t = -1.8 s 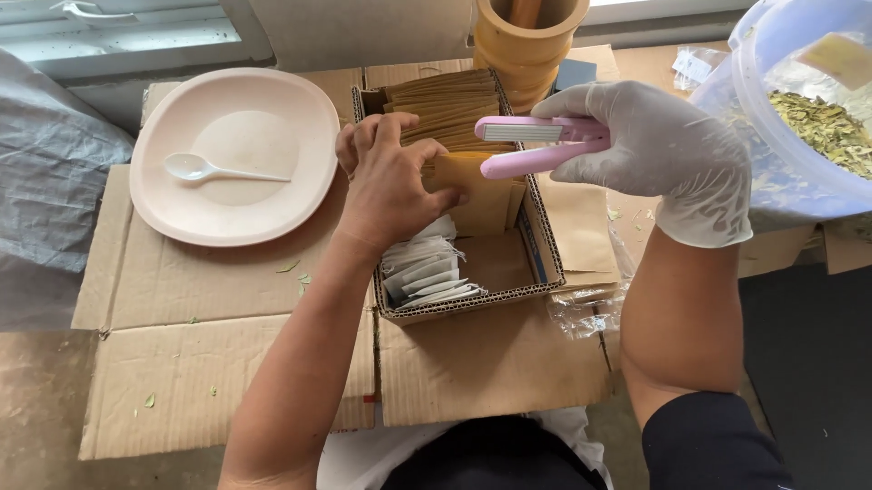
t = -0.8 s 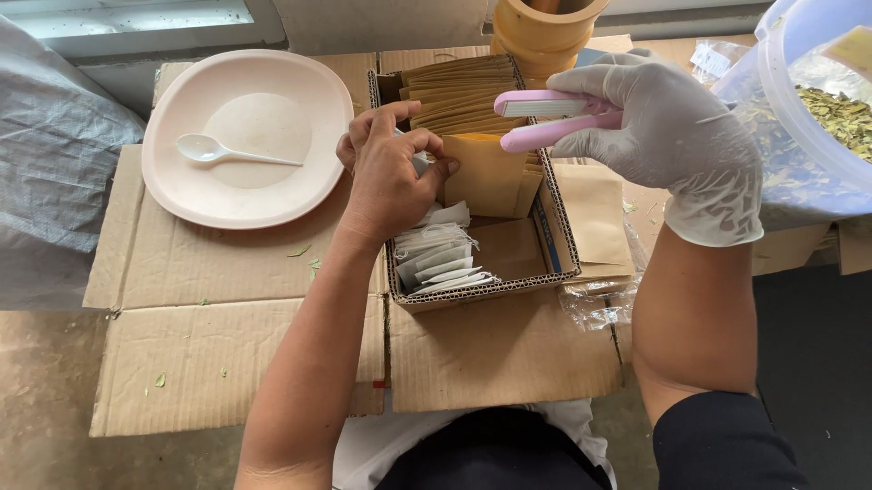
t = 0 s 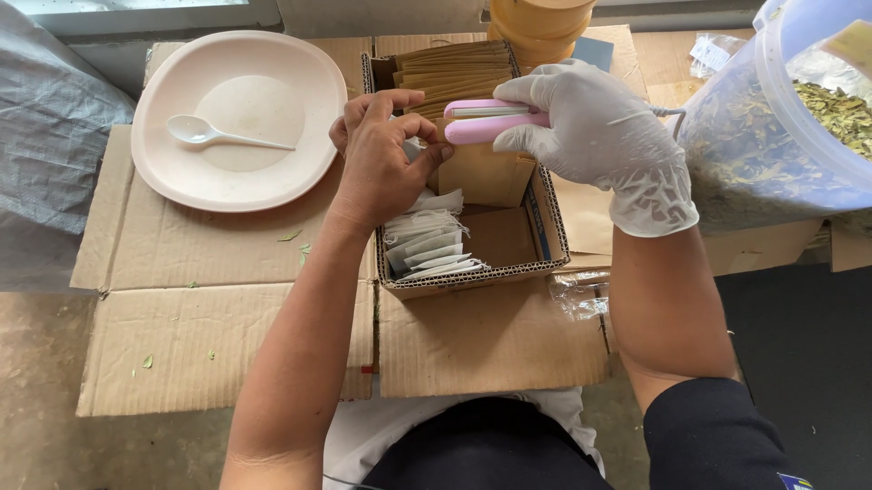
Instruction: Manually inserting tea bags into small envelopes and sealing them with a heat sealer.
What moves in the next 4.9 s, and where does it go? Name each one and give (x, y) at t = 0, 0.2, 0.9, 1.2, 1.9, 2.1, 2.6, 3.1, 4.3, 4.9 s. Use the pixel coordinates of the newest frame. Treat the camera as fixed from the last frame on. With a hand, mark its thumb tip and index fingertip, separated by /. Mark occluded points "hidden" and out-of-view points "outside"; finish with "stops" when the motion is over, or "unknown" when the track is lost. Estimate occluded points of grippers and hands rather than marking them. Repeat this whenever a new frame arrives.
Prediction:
left hand: (454, 150)/(439, 152) (451, 149)/(438, 150) (461, 155)/(446, 156) (460, 156)/(453, 144) (460, 154)/(452, 147) (461, 155)/(451, 150) (462, 156)/(456, 143) stops
right hand: (496, 143)/(515, 130) (495, 131)/(500, 124) (501, 129)/(510, 142) (500, 132)/(509, 139) (504, 132)/(500, 112) (499, 133)/(499, 113) (490, 137)/(490, 119) (493, 125)/(490, 119) (490, 126)/(488, 131) (486, 128)/(485, 126)

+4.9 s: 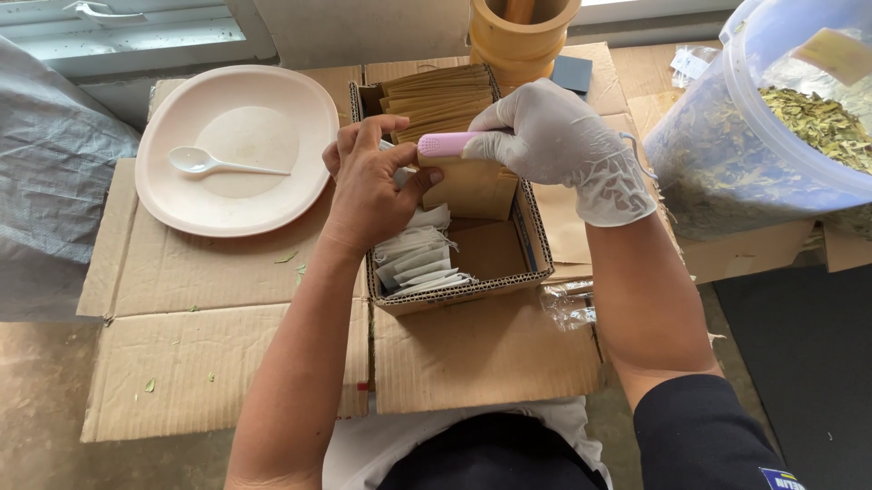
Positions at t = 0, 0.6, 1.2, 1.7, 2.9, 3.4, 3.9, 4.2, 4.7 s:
pink heat sealer: (474, 144) (473, 142) (473, 140) (465, 145) (459, 147) (458, 141) (454, 152) (459, 151) (464, 147)
left hand: (442, 176)/(435, 164) (441, 175)/(432, 167) (445, 177)/(431, 155) (440, 166)/(426, 149) (439, 168)/(430, 158) (447, 172)/(418, 159) (449, 169)/(423, 153) stops
right hand: (467, 148)/(467, 146) (467, 147)/(465, 143) (467, 144)/(467, 144) (456, 150)/(456, 144) (452, 148)/(451, 147) (450, 144)/(452, 147) (445, 155)/(445, 164) (453, 157)/(447, 148) (452, 155)/(454, 146)

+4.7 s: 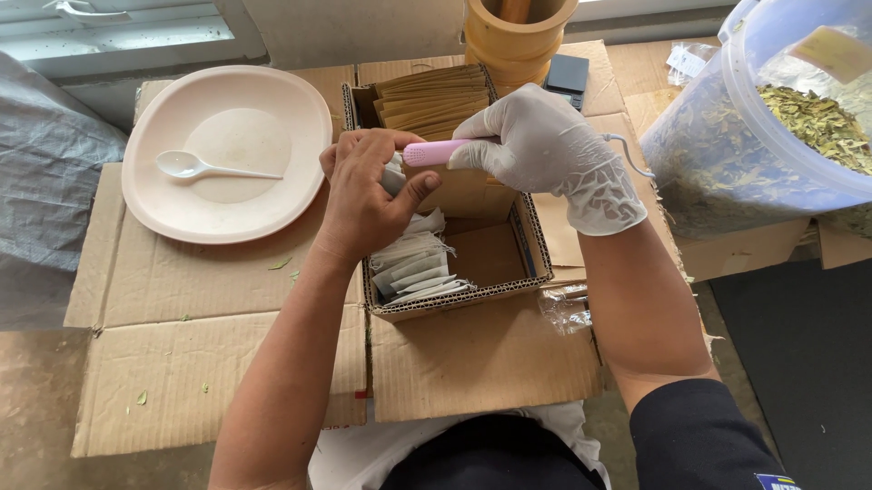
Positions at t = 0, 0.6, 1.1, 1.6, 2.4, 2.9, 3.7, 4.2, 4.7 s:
right hand: (449, 159)/(451, 150) (452, 161)/(454, 153) (460, 161)/(462, 155) (461, 166)/(464, 160) stops

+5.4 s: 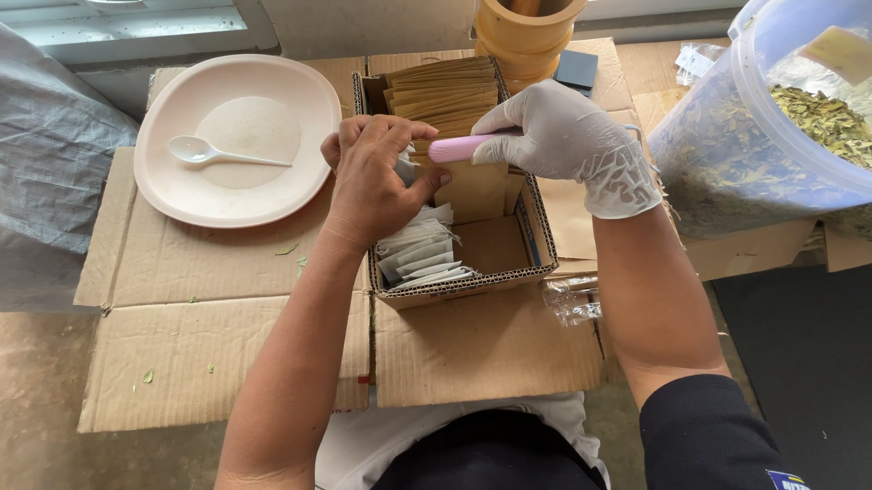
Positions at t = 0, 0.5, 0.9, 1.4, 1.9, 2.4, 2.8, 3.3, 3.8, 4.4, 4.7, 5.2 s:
pink heat sealer: (484, 146) (494, 135) (518, 125) (562, 116) (608, 106) (613, 103) (596, 108) (592, 124) (593, 129) (593, 128) (595, 126) (608, 122)
left hand: (450, 175)/(435, 142) (446, 172)/(427, 121) (467, 166)/(452, 118) (508, 154)/(495, 99) (566, 118)/(550, 106) (548, 116)/(547, 110) (546, 122)/(541, 114) (583, 148)/(549, 117) (564, 155)/(546, 137) stops
right hand: (474, 154)/(475, 147) (481, 148)/(481, 134) (496, 141)/(496, 129) (530, 138)/(526, 123) (569, 133)/(576, 123) (565, 140)/(600, 136) (567, 139)/(587, 137) (570, 133)/(586, 127) (586, 135)/(572, 130) (585, 131)/(579, 120) (585, 125)/(580, 111) (591, 122)/(586, 105)

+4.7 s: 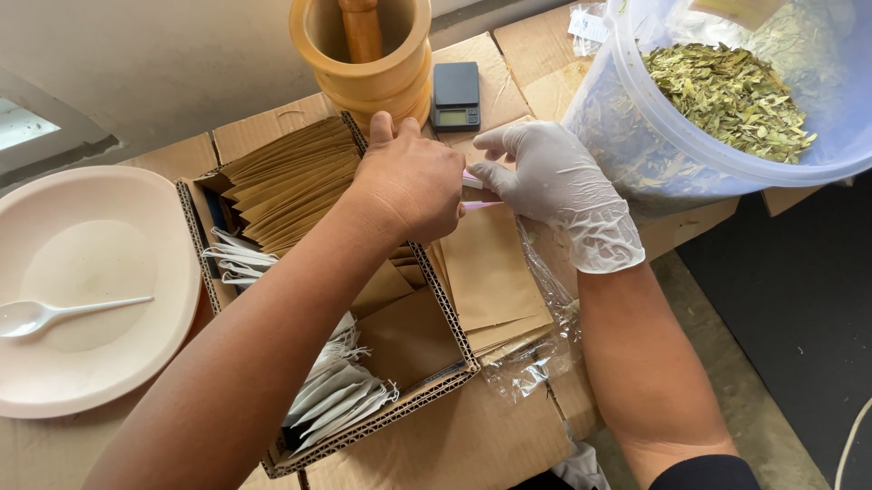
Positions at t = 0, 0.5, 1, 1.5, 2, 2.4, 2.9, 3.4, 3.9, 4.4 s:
pink heat sealer: (476, 192) (487, 187) (422, 237) (452, 336) stops
small brown envelope: (383, 287) (383, 287) (383, 287) (383, 287) (336, 280) (332, 285) (347, 282) (363, 269) (360, 263) (364, 259)
left hand: (461, 208)/(445, 182) (459, 209)/(443, 183) (393, 248)/(380, 190) (316, 286)/(318, 243) (269, 324)/(247, 290) (283, 325)/(247, 272) (298, 306)/(295, 289) (320, 293)/(303, 296) (318, 286)/(307, 292) (327, 290)/(306, 290)
right hand: (477, 162)/(469, 143) (482, 159)/(472, 138) (414, 218)/(402, 180) (371, 296)/(364, 231) (327, 281)/(316, 262) (338, 300)/(325, 282) (376, 287)/(365, 269) (400, 282)/(368, 217) (398, 261)/(365, 140) (403, 247)/(404, 163)

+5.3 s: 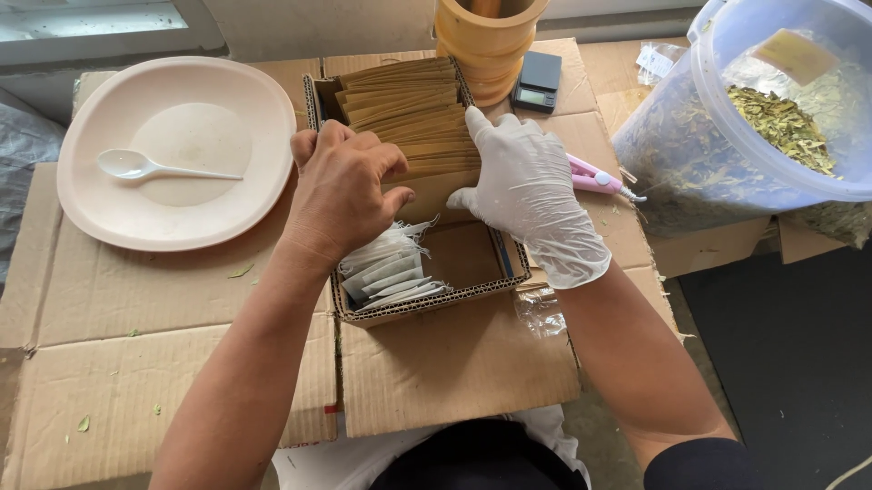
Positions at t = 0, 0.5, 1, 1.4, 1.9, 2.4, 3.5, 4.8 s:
small brown envelope: (433, 195) (425, 196) (421, 199) (416, 199) (414, 203) (414, 196) (411, 186) (401, 175)
small bunch of white tea bags: (359, 174) (359, 174) (359, 174) (359, 174) (355, 166) (362, 178) (361, 179) (377, 226)
left hand: (411, 197)/(399, 176) (440, 209)/(370, 111) (438, 208)/(378, 107) (418, 213)/(369, 105) (353, 190)/(351, 134) (335, 156)/(351, 166) (339, 161)/(352, 172) (356, 224)/(371, 219)
right hand: (456, 205)/(471, 113) (448, 209)/(442, 126) (438, 209)/(428, 129) (434, 213)/(428, 129) (431, 213)/(418, 129) (425, 199)/(404, 140) (434, 194)/(394, 126) (426, 166)/(392, 115)

